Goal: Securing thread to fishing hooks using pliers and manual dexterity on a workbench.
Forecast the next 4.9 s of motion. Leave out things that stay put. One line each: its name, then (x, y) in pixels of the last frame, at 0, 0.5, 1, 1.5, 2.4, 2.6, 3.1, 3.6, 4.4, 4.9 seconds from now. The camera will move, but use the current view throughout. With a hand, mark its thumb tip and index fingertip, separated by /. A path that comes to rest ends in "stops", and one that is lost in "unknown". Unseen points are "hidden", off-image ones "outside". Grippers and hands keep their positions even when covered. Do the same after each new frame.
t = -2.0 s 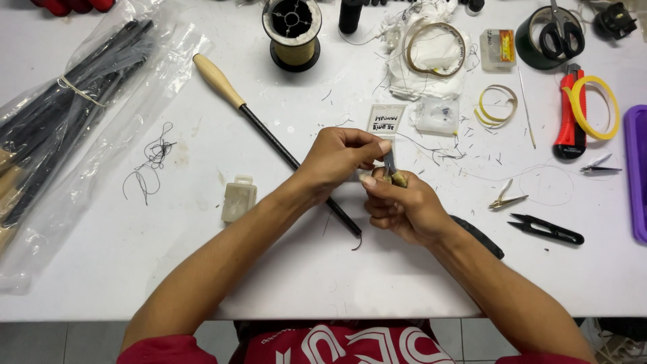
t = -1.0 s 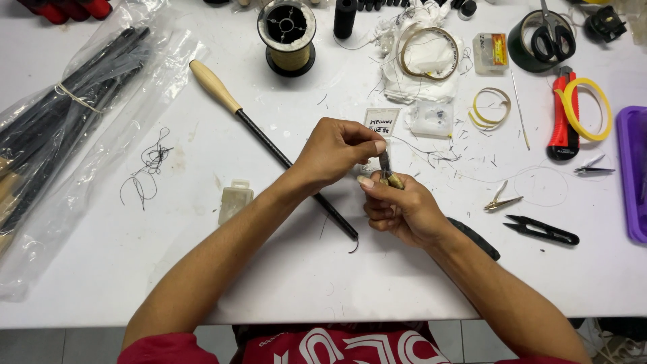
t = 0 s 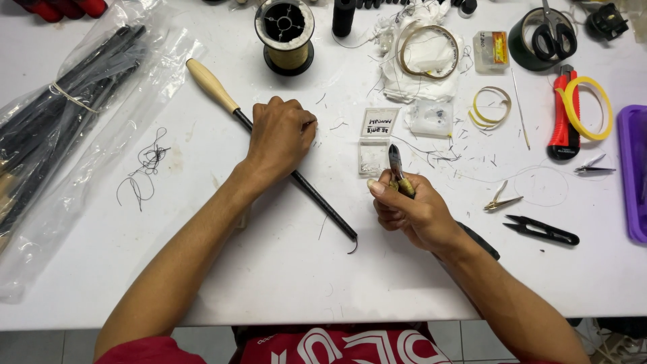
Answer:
small pliers with yellow and black handles: (399, 176) (399, 177) (398, 177) (403, 185) (412, 186) (412, 187) (387, 209) stops
left hand: (310, 126)/(313, 124) (297, 130)/(307, 120) (302, 137)/(302, 137) (361, 167)/(359, 169) (369, 191)/(368, 165) (371, 192)/(371, 165) (369, 192)/(348, 175) (372, 197)/(347, 184) (373, 197)/(352, 175) (371, 199)/(352, 178)
right hand: (373, 186)/(382, 199) (374, 185)/(380, 199) (373, 185)/(378, 199) (371, 188)/(364, 182) (384, 193)/(372, 192) (384, 194)/(372, 194) (371, 205)/(350, 209) (373, 207)/(358, 224) (375, 207)/(366, 230) (374, 206)/(365, 230)

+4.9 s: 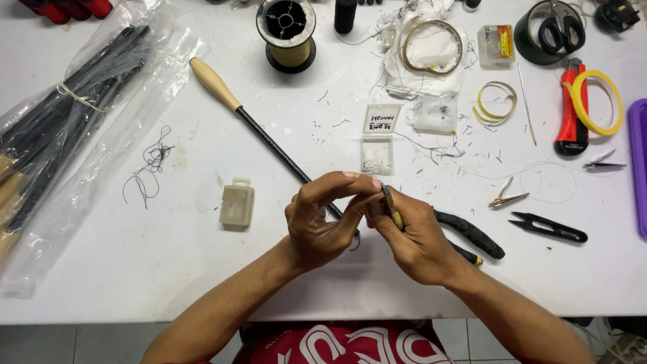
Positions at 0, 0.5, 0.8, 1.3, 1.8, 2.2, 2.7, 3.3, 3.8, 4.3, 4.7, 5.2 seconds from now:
small pliers with yellow and black handles: (392, 210) (392, 210) (393, 211) (394, 210) (394, 209) (398, 210) (398, 211) (394, 212) (394, 211) (398, 209) (381, 206) (379, 205)
left hand: (374, 196)/(355, 175) (375, 196)/(355, 175) (375, 196)/(356, 175) (377, 196)/(355, 176) (377, 196)/(355, 177) (380, 197)/(352, 174) (381, 199)/(353, 176) (376, 197)/(356, 177) (378, 195)/(357, 176) (383, 199)/(353, 167) (385, 188)/(385, 178) (386, 181)/(387, 174)
right hand: (378, 204)/(369, 227) (378, 202)/(368, 226) (377, 204)/(372, 229) (377, 201)/(375, 228) (378, 200)/(377, 226) (382, 195)/(381, 227) (380, 200)/(381, 227) (380, 207)/(375, 228) (381, 205)/(376, 228) (375, 201)/(379, 221) (393, 184)/(361, 225) (390, 179)/(361, 212)

